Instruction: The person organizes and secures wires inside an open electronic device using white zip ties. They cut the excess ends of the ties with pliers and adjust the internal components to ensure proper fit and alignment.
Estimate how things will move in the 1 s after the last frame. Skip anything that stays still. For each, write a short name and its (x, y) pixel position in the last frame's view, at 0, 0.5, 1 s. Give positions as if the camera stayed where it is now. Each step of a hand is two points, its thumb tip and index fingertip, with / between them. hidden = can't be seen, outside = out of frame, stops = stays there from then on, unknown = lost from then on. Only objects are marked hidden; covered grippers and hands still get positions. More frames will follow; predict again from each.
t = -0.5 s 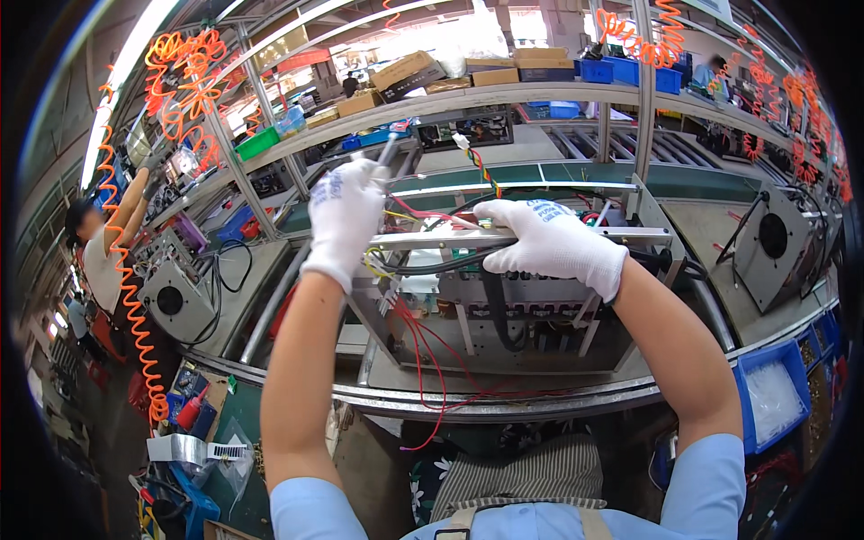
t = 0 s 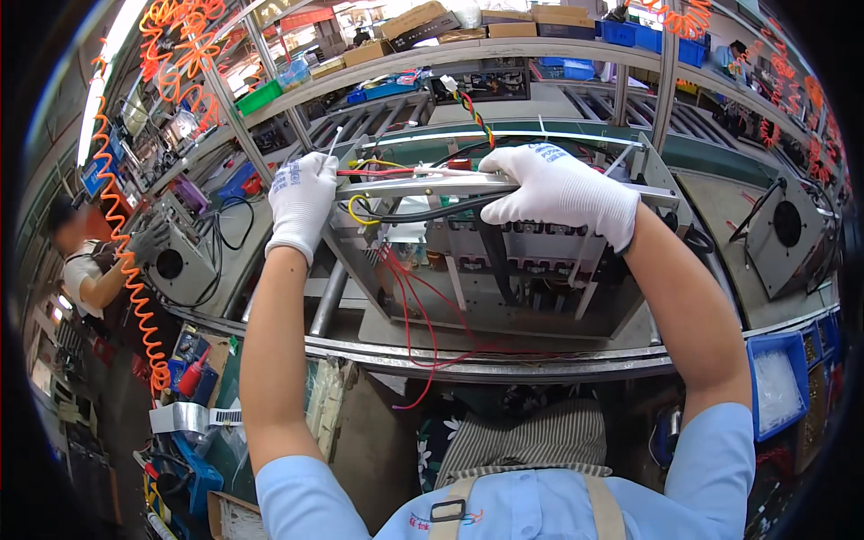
white zip tie: (333, 143) (335, 154) (436, 156)
bundle of black, red and yellow wires: (412, 205) (398, 206) (429, 201)
left hand: (331, 158)/(325, 165) (330, 169)/(325, 172) (417, 174)/(411, 166)
right hand: (493, 215)/(492, 176) (477, 210)/(465, 182) (475, 211)/(465, 191)

